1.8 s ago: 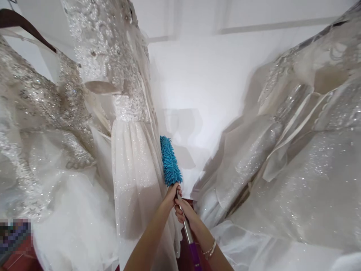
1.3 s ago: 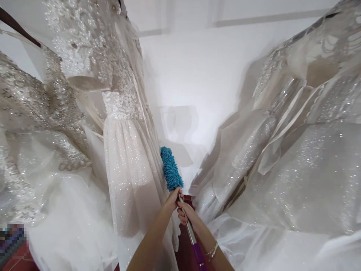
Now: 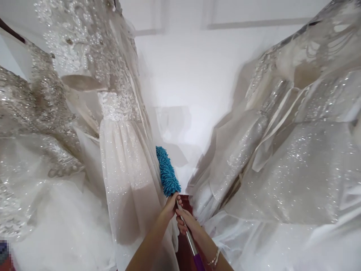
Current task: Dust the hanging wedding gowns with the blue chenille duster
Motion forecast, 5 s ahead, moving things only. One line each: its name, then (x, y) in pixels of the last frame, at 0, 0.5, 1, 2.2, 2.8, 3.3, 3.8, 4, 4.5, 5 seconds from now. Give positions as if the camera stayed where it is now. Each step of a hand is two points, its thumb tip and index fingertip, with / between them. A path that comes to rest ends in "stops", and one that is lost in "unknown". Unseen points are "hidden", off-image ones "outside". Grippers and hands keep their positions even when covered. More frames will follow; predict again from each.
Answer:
blue chenille duster with metal and purple handle: (171, 185) (186, 192) (242, 167) (254, 159) (262, 147) (262, 154) (251, 165) (260, 157) (291, 151) (283, 166)
left hand: (182, 190)/(178, 198) (200, 197)/(193, 205) unknown
right hand: (173, 207)/(177, 214) (189, 213)/(192, 222) (255, 194)/(249, 198) (265, 180)/(260, 186) (276, 170)/(266, 175) (275, 176)/(269, 182) (267, 185)/(264, 193) (278, 182)/(270, 189) (316, 181)/(305, 189) (313, 194)/(302, 202)

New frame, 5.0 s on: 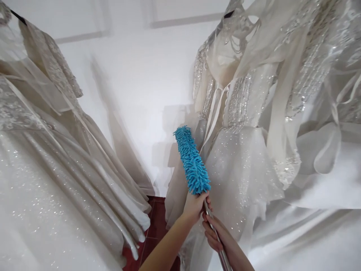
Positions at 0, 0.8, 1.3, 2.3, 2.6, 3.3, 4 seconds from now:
blue chenille duster with metal and purple handle: (197, 178) (196, 190) (237, 196) (225, 204) (235, 193) (215, 237) (315, 236)
left hand: (211, 190)/(207, 197) (215, 207)/(208, 216) unknown
right hand: (206, 213)/(204, 220) (207, 240)/(208, 248) (267, 265)/(260, 268) (257, 263)/(247, 262) (268, 255)/(258, 256) outside outside

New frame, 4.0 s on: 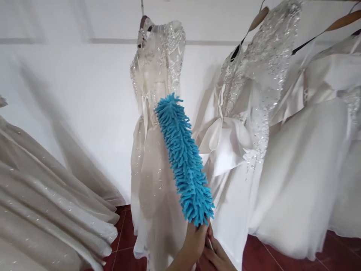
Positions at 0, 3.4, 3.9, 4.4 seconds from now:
blue chenille duster with metal and purple handle: (192, 188) (197, 154) (195, 171) (198, 182)
left hand: (213, 217)/(206, 232) (209, 160)/(205, 166) unknown
right hand: (199, 245)/(196, 242) (208, 173)/(208, 179) (201, 190)/(203, 194) (201, 198)/(207, 204)

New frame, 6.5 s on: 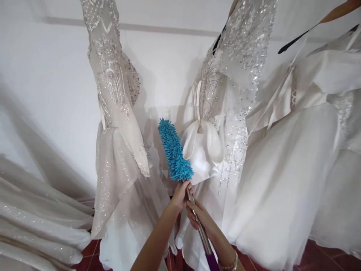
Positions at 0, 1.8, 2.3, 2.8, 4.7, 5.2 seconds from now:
blue chenille duster with metal and purple handle: (179, 166) (192, 174) (186, 184) (183, 163) (191, 175) (184, 178)
left hand: (191, 178)/(188, 188) (206, 183)/(201, 190) (198, 190)/(193, 198) (200, 174)/(193, 182) (205, 184)/(199, 191) (198, 186)/(192, 194)
right hand: (186, 200)/(184, 202) (207, 202)/(201, 206) (196, 209)/(190, 211) (196, 194)/(189, 194) (201, 204)/(195, 208) unknown

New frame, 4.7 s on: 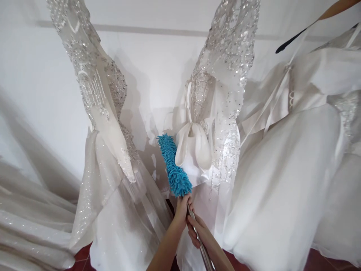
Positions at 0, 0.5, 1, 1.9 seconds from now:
blue chenille duster with metal and purple handle: (179, 181) (171, 184) (206, 166) (277, 157)
left hand: (192, 192)/(187, 198) (184, 194)/(179, 202) (232, 207)/(221, 222) (305, 174)/(292, 180)

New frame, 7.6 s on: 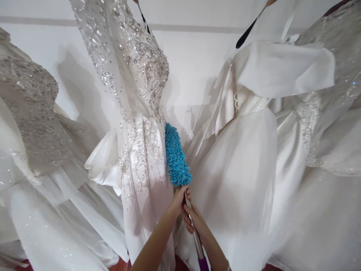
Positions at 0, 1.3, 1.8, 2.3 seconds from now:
blue chenille duster with metal and purple handle: (179, 171) (183, 170) (179, 167) (183, 179)
right hand: (182, 203)/(180, 204) (188, 202)/(188, 206) (184, 201)/(181, 199) (188, 212)/(187, 216)

